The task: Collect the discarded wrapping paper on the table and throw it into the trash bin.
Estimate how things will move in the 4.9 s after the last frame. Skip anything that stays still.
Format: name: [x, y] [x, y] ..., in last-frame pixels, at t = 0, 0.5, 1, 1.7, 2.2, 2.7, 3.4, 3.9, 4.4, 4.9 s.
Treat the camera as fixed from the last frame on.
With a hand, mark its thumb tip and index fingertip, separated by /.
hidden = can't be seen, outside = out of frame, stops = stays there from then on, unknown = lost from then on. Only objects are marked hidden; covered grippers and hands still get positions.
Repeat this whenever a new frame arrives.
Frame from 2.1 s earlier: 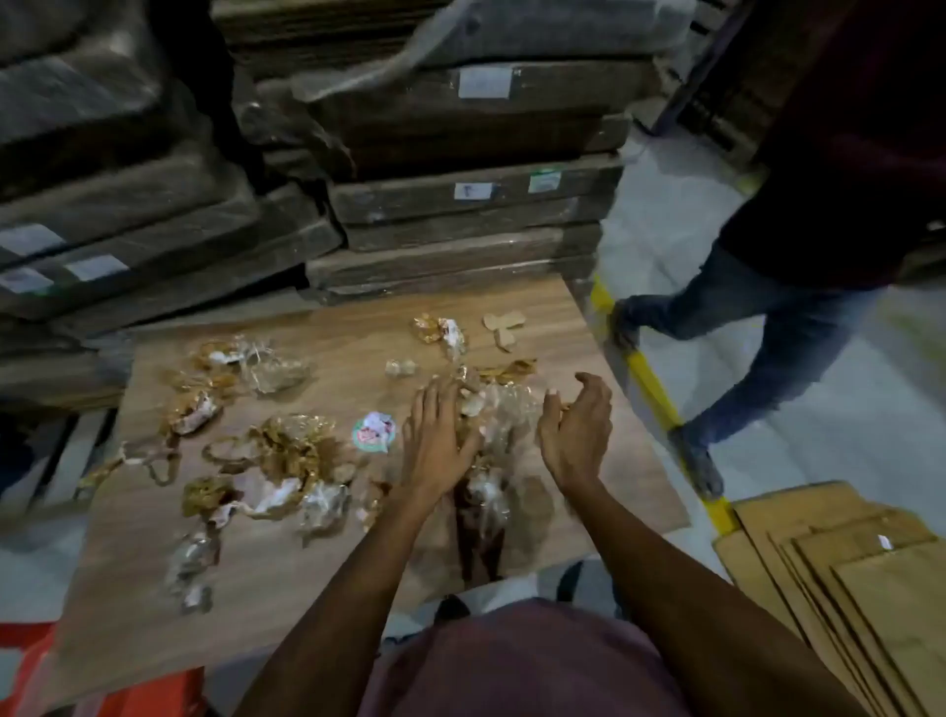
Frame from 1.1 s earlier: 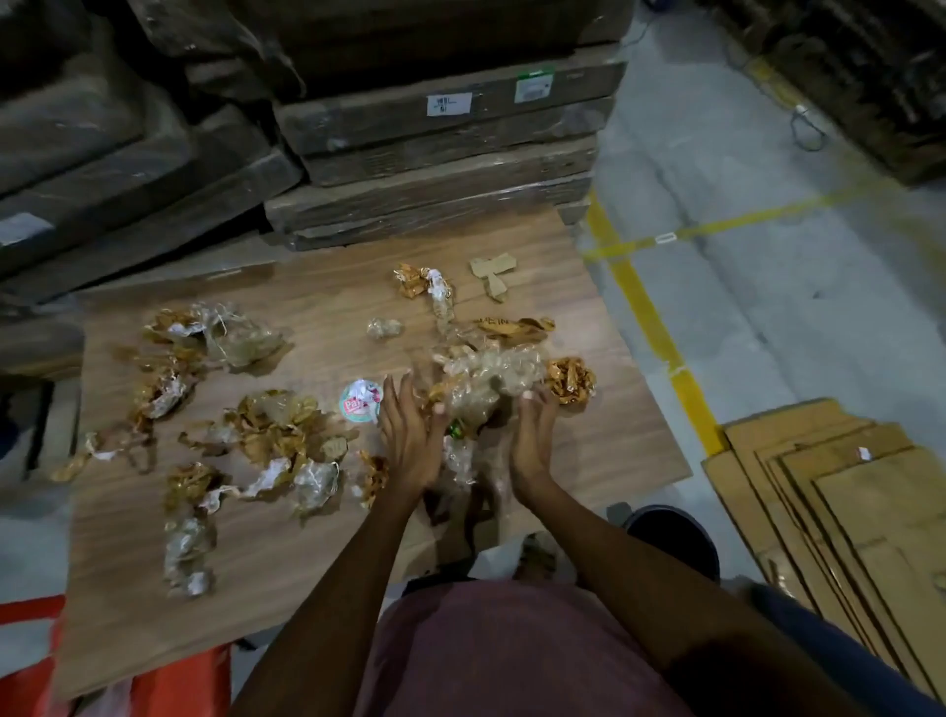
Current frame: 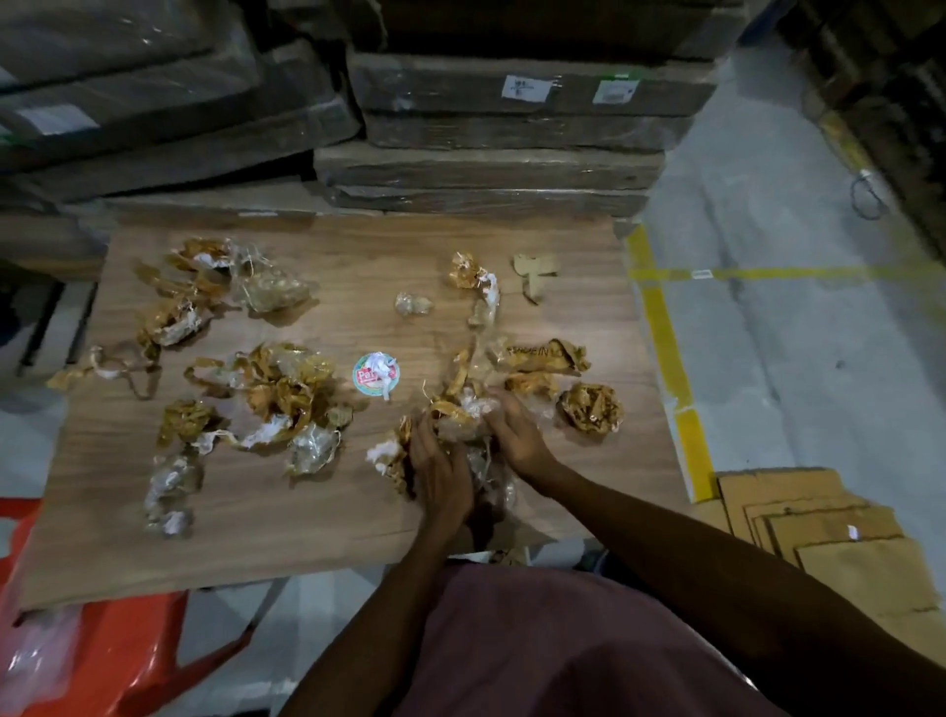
crumpled clear plastic and brown tape bundle: [467, 417] [465, 381] [398, 361] [443, 376] [458, 358] [474, 302] [729, 520] [840, 633] [735, 618] [653, 596]
left hand: [447, 430]/[424, 411] [441, 383]/[421, 353] [373, 341]/[365, 318] [422, 375]/[393, 350] [454, 370]/[439, 339] [456, 330]/[443, 284] [699, 527]/[708, 478] [877, 669]/[803, 587] [748, 592]/[716, 593] [666, 561]/[657, 588]
right hand: [487, 408]/[485, 394] [482, 367]/[468, 366] [426, 333]/[407, 348] [502, 363]/[503, 359] [489, 343]/[465, 370] [514, 303]/[523, 282] [789, 573]/[764, 539] [884, 683]/[860, 659] [758, 650]/[738, 632] [681, 622]/[661, 610]

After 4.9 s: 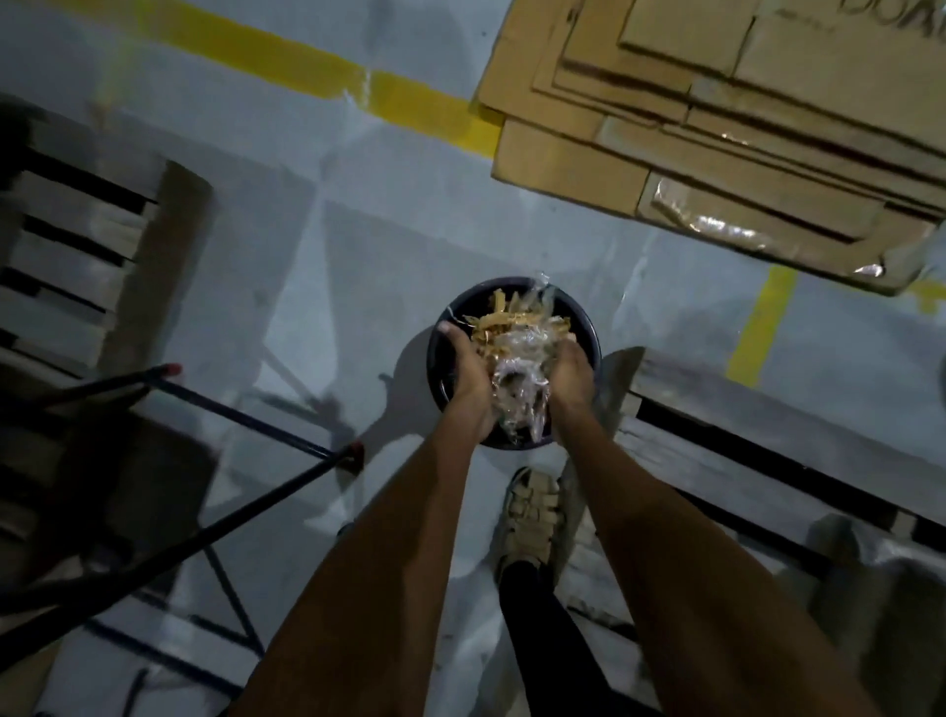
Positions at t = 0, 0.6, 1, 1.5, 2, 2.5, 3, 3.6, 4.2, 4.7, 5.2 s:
crumpled clear plastic and brown tape bundle: [517, 352] [506, 382] stops
left hand: [445, 323]/[500, 348] [511, 391]/[510, 388] [378, 509]/[397, 478] unknown
right hand: [567, 337]/[549, 345] [554, 372]/[552, 359] [462, 510]/[457, 477] unknown

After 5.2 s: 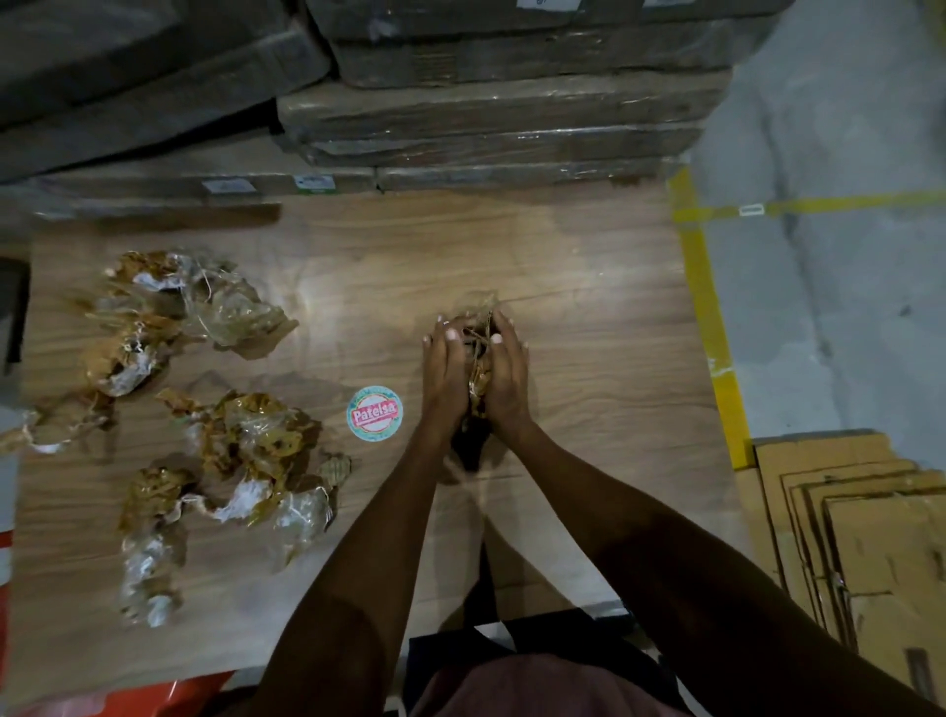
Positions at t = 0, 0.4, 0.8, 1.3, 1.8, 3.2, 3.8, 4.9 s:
crumpled brown tape wad with scraps: [476, 359] [484, 396] [608, 513] outside [781, 656] hidden hidden hidden
left hand: [456, 333]/[462, 320] [462, 357]/[480, 348] [611, 462]/[622, 456] outside [798, 623]/[785, 638] [783, 619]/[787, 610] [449, 501]/[454, 490] [243, 578]/[125, 563]
right hand: [493, 337]/[490, 318] [500, 366]/[490, 353] [676, 517]/[645, 459] outside [851, 680]/[822, 659] [878, 651]/[851, 634] [521, 484]/[508, 473] [266, 533]/[252, 437]

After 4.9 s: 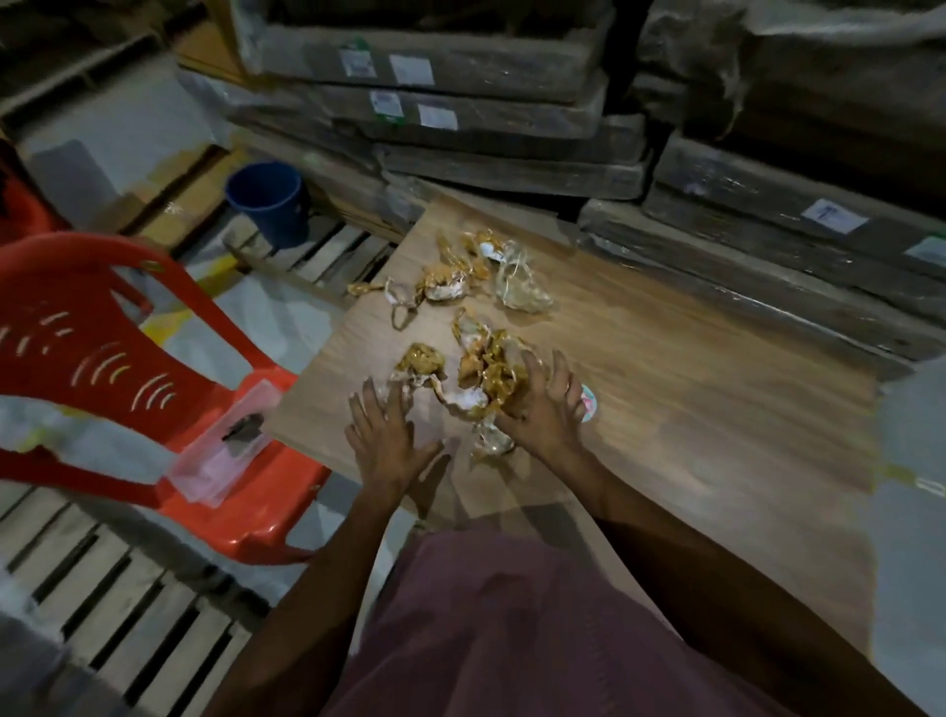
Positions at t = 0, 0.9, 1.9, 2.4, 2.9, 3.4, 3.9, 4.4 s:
crumpled brown and white wrapping bundle: [480, 373] [484, 390] [487, 397] [506, 368] [659, 438] outside outside outside
left hand: [451, 442]/[396, 385] [452, 380]/[443, 329] [488, 383]/[492, 371] [487, 344]/[498, 345] [623, 406]/[641, 371] outside outside outside
right hand: [493, 418]/[525, 355] [509, 404]/[532, 397] [482, 399]/[468, 388] [519, 363]/[512, 349] [668, 461]/[693, 438] outside outside outside

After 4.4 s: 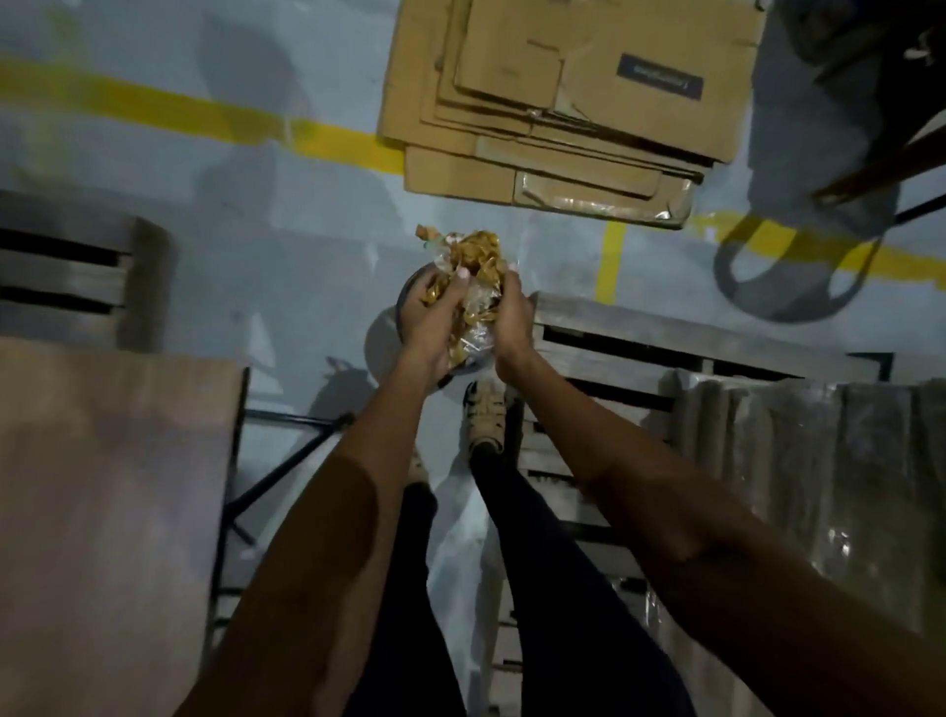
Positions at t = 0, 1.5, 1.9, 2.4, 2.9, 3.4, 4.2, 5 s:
crumpled brown and white wrapping bundle: [469, 288] [443, 341] stops
left hand: [472, 275]/[460, 273] [316, 375]/[322, 361] outside/[39, 681] outside outside outside outside outside
right hand: [503, 270]/[472, 285] [411, 322]/[398, 315] [124, 516]/[121, 509] outside outside outside outside outside

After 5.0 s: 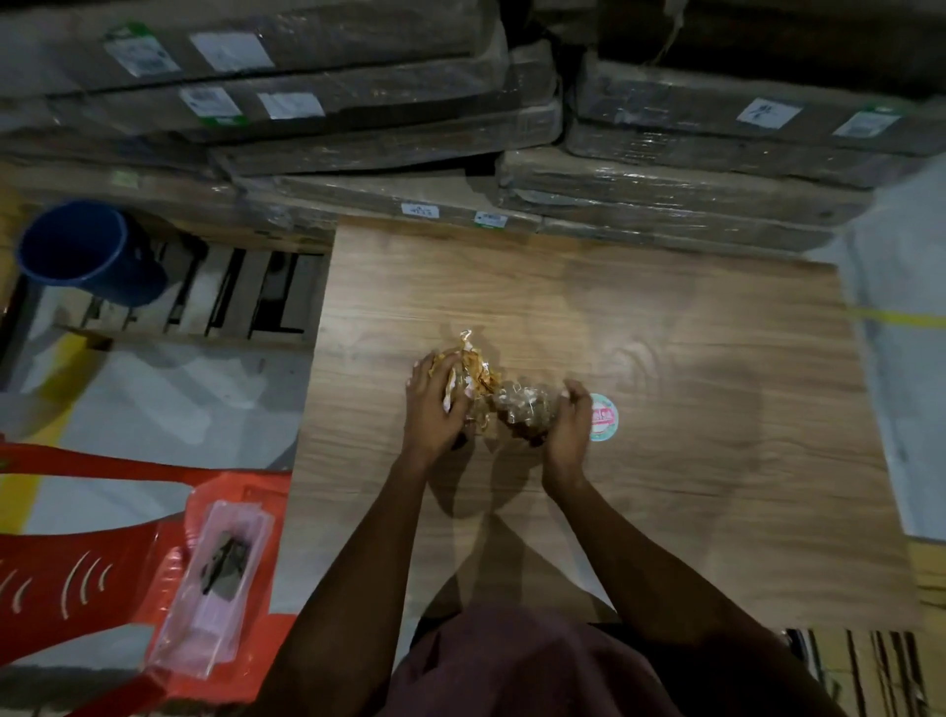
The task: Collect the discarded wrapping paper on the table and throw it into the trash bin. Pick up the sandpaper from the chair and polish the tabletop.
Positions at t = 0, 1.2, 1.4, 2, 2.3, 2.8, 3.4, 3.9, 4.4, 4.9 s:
crumpled orange tape and film bundle: [488, 392] [844, 589] outside outside outside [846, 681] [749, 642] [827, 674] hidden hidden
left hand: [466, 387]/[460, 359] [905, 660]/[932, 601] outside outside outside [854, 715]/[852, 676] [737, 642]/[762, 636] [811, 672]/[828, 665] outside [800, 695]/[833, 705]
right hand: [559, 396]/[559, 384] [921, 613]/[870, 546] outside outside outside [849, 690]/[853, 686] [747, 658]/[768, 647] [830, 687]/[842, 684] outside outside

